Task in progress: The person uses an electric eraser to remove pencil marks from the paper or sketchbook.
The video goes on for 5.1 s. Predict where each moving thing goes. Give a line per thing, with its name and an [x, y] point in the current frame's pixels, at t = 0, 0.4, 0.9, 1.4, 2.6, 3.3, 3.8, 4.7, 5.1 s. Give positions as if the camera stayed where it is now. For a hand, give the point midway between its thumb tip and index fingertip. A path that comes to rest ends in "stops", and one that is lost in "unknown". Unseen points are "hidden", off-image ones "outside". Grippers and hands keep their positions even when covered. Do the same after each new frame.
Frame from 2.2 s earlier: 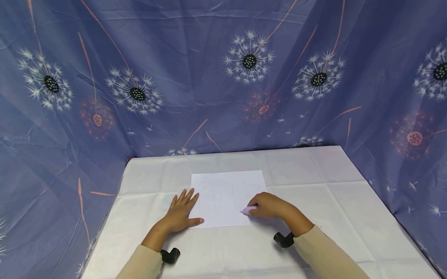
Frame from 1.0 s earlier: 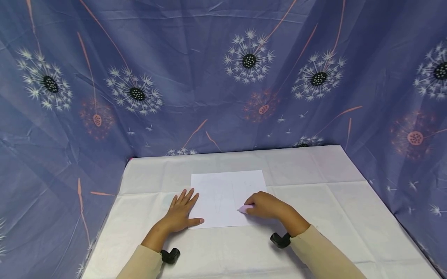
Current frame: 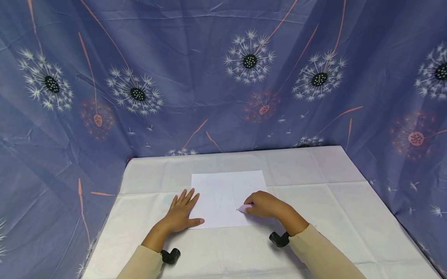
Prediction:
right hand: [248, 211] [248, 211] [248, 208] [248, 209] [247, 206] [247, 207] [247, 205] [247, 204] [246, 201]

